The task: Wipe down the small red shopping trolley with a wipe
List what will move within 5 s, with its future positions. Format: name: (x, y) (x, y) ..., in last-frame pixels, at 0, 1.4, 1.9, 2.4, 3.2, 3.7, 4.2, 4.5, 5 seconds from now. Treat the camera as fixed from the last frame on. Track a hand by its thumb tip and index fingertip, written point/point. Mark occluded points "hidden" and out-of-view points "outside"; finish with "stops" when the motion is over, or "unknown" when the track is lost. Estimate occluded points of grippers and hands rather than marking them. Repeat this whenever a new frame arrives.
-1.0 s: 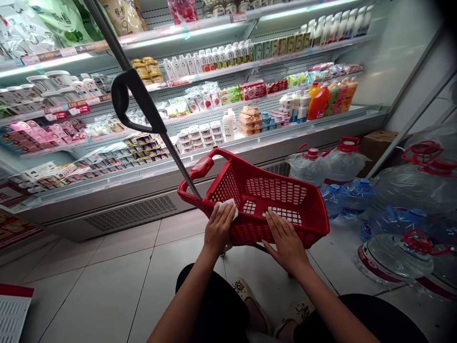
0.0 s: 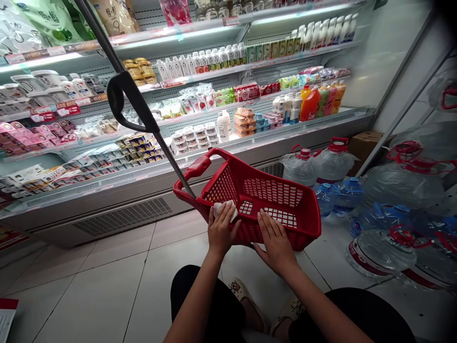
small red shopping trolley: (250, 202) (240, 195) (240, 192) (242, 196) (243, 197) (240, 198) (241, 197) (241, 205) (257, 211)
white wipe: (225, 210) (245, 217) (255, 223) (234, 213) (261, 234) (253, 232) (250, 231) (246, 237) (266, 245)
left hand: (235, 219)/(236, 205) (247, 226)/(256, 213) (255, 234)/(265, 220) (242, 224)/(246, 209) (268, 248)/(272, 230) (258, 244)/(263, 227) (257, 241)/(262, 224) (253, 248)/(258, 230) (273, 260)/(278, 242)
right hand: (256, 239)/(258, 215) (270, 237)/(275, 213) (270, 239)/(272, 214) (261, 244)/(267, 220) (268, 250)/(273, 225) (278, 238)/(277, 209) (276, 242)/(283, 212) (272, 257)/(283, 226) (290, 274)/(306, 239)

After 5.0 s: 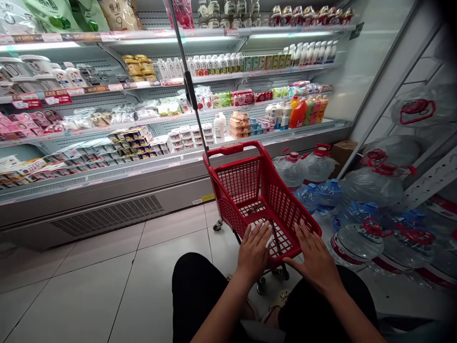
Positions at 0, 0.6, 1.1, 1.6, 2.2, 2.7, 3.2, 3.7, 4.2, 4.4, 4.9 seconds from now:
small red shopping trolley: (253, 202) (252, 185) (254, 185) (252, 183) (249, 188) (246, 186) (247, 185) (246, 186) (249, 189) (249, 189) (254, 192)
white wipe: (261, 232) (245, 216) (248, 217) (254, 220) (242, 223) (232, 222) (219, 218) (228, 208) (236, 207) (251, 202) (268, 202)
left hand: (268, 245)/(272, 228) (250, 227)/(254, 214) (246, 228)/(254, 213) (258, 230)/(265, 212) (245, 234)/(251, 215) (233, 232)/(240, 214) (221, 229)/(227, 210) (233, 214)/(236, 197) (242, 213)/(243, 195) (258, 210)/(259, 190) (252, 223)/(246, 200)
right hand: (282, 257)/(296, 225) (257, 233)/(264, 206) (260, 232)/(264, 207) (267, 232)/(266, 208) (264, 240)/(262, 215) (265, 218)/(255, 197) (251, 219)/(246, 196) (250, 218)/(245, 196) (265, 213)/(265, 189) (269, 211)/(264, 188) (248, 222)/(245, 200)

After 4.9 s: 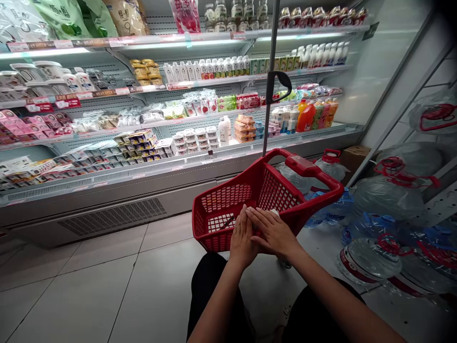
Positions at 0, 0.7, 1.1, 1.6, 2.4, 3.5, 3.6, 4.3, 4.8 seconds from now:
small red shopping trolley: (258, 203) (258, 203) (257, 202) (258, 203) (258, 203) (261, 198) (264, 199) (269, 202) (264, 200)
white wipe: (273, 215) (282, 210) (328, 190) (302, 201) (263, 216) (288, 213) (297, 215) (311, 221) (309, 200)
right hand: (252, 236)/(249, 212) (288, 220)/(273, 205) (332, 203)/(314, 186) (312, 210)/(293, 196) (267, 226)/(252, 213) (301, 222)/(280, 209) (312, 222)/(289, 209) (315, 242)/(297, 222) (312, 222)/(297, 203)

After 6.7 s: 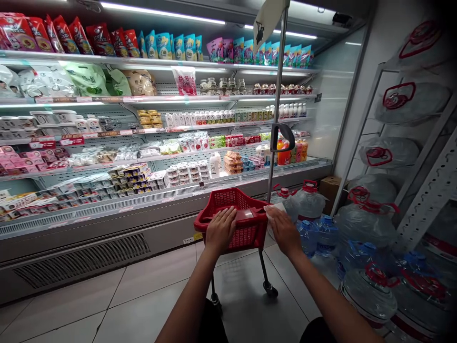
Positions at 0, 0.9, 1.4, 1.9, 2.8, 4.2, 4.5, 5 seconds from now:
small red shopping trolley: (234, 219) (235, 220) (234, 225) (241, 225) (256, 224) (253, 228) (252, 227) (250, 227)
white wipe: (274, 210) (278, 210) (278, 217) (283, 213) (260, 220) (251, 230) (237, 231) (253, 232)
left hand: (235, 221)/(238, 210) (238, 224)/(242, 212) (228, 227)/(236, 219) (225, 221)/(235, 218) (236, 230)/(239, 221) (230, 232)/(232, 215) (217, 230)/(224, 213) (231, 245)/(240, 227)
right hand: (269, 221)/(262, 207) (275, 218)/(267, 208) (284, 228)/(276, 216) (282, 213)/(275, 202) (258, 215)/(254, 207) (254, 234)/(246, 224) (242, 236)/(235, 223) (258, 240)/(250, 227)

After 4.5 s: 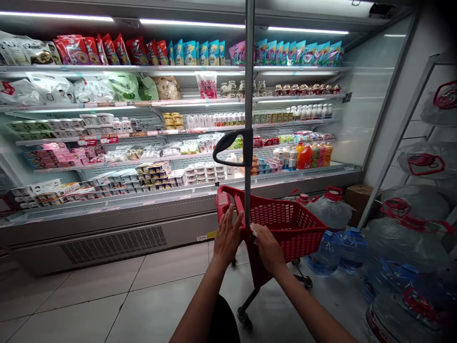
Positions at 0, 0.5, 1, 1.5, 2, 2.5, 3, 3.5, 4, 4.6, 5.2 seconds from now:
small red shopping trolley: (271, 229) (268, 229) (263, 232) (261, 238) (259, 238) (261, 233) (264, 230) stops
white wipe: (255, 232) (270, 235) (267, 240) (246, 245) (285, 250) (277, 245) (257, 239) (296, 248) (283, 244) (303, 248) (284, 246)
left hand: (235, 228)/(243, 212) (249, 244)/(259, 228) (241, 247)/(250, 230) (240, 247)/(247, 230) (241, 250)/(244, 234) (247, 250)/(254, 233) (250, 248)/(255, 227) (248, 245)/(256, 228) (252, 247)/(260, 227) (250, 250)/(258, 229) (245, 245)/(254, 227)
right hand: (260, 237)/(252, 224) (276, 243)/(268, 229) (274, 248)/(266, 234) (253, 252)/(242, 234) (291, 263)/(280, 243) (286, 258)/(275, 241) (262, 252)/(254, 235) (305, 261)/(292, 242) (293, 255)/(281, 237) (310, 256)/(299, 240) (293, 254)/(281, 240)

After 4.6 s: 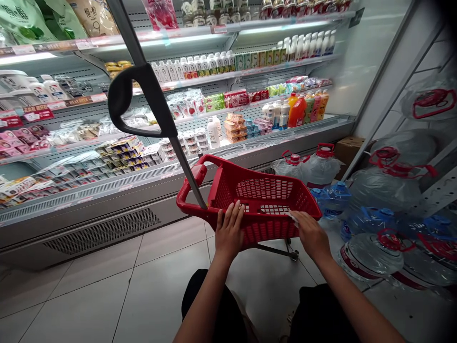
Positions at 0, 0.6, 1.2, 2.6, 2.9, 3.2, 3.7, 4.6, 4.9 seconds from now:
small red shopping trolley: (251, 203) (252, 203) (253, 199) (247, 195) (245, 193) (246, 192) (244, 192) (235, 194) (238, 193)
white wipe: (292, 217) (273, 219) (271, 217) (267, 222) (284, 229) (270, 224) (282, 233) (268, 233) (283, 224)
left hand: (237, 229)/(244, 207) (232, 224)/(240, 205) (241, 225)/(249, 204) (251, 230)/(259, 209) (257, 232)/(261, 209) (259, 235)/(267, 213) (267, 240)/(272, 219) (252, 243)/(256, 221) (256, 243)/(265, 220)
right hand: (299, 224)/(288, 210) (282, 226)/(269, 214) (280, 227)/(269, 213) (278, 231)/(266, 217) (296, 242)/(280, 226) (282, 234)/(270, 219) (295, 248)/(279, 231) (275, 242)/(259, 232) (289, 232)/(274, 222)

